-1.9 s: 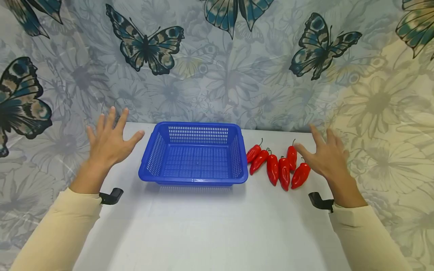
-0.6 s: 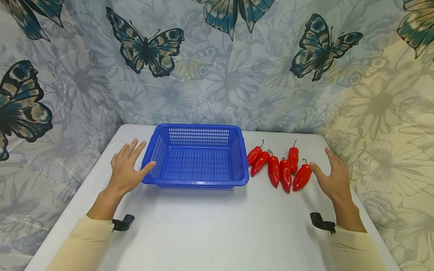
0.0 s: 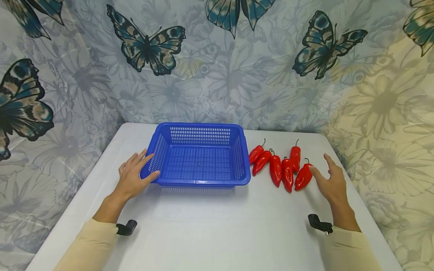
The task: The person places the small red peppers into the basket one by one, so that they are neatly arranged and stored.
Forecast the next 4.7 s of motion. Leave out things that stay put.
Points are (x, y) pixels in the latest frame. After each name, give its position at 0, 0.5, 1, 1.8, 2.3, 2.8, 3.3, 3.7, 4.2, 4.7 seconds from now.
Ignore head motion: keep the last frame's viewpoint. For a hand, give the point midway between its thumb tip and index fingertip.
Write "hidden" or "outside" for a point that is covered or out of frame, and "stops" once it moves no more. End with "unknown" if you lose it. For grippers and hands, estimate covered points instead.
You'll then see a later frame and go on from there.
small red pepper: (304, 176) (304, 176) (304, 176) (304, 176) (306, 178) (308, 174) (307, 166) (302, 159) (291, 153) (276, 149)
right hand: (327, 161) (324, 164) (320, 169) (316, 170) (319, 173) (321, 168) (321, 158) (317, 151) (304, 143) (289, 139)

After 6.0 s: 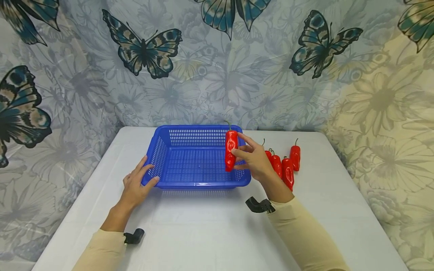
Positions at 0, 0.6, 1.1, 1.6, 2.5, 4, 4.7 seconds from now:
small red pepper: (231, 150) (217, 152) (206, 154) (194, 157) (179, 161) (171, 169) (171, 169)
right hand: (241, 141) (225, 143) (214, 146) (201, 150) (186, 153) (178, 164) (179, 164)

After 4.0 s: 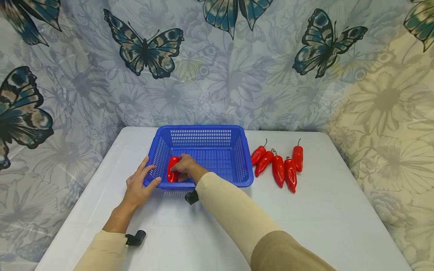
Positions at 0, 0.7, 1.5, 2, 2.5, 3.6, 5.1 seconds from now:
right hand: (180, 164) (180, 164) (177, 158) (177, 153) (181, 150) (221, 147) (303, 130)

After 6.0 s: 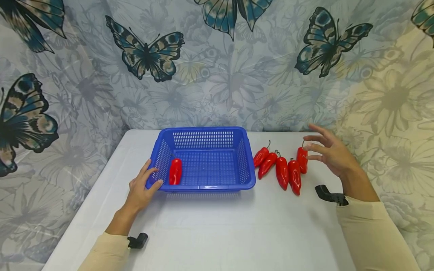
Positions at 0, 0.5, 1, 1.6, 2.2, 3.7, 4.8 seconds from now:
small red pepper: (302, 160) (302, 160) (302, 160) (302, 160) (303, 160) (311, 162) (309, 156)
right hand: (314, 135) (318, 139) (318, 142) (317, 147) (314, 148) (319, 155) (317, 145)

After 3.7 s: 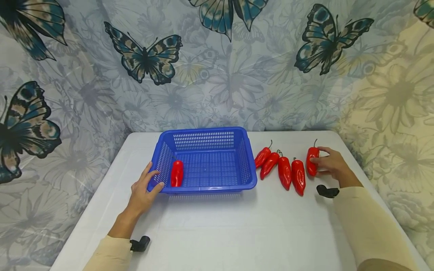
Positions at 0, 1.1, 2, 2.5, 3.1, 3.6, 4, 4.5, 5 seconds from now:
small red pepper: (313, 161) (309, 155) (292, 151) (280, 151) (259, 152) (242, 154) (233, 156) (220, 157) (209, 158)
right hand: (322, 154) (319, 144) (301, 140) (288, 140) (266, 140) (249, 143) (240, 145) (227, 146) (216, 148)

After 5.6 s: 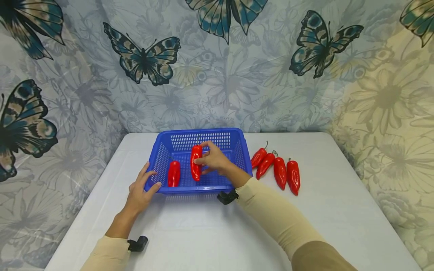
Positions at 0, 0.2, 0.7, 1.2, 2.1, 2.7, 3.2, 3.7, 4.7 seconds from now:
small red pepper: (196, 162) (193, 164) (188, 168) (186, 170) stops
right hand: (202, 155) (199, 156) (193, 161) (191, 164) (192, 169) (191, 168) (195, 165) (207, 163) (223, 163)

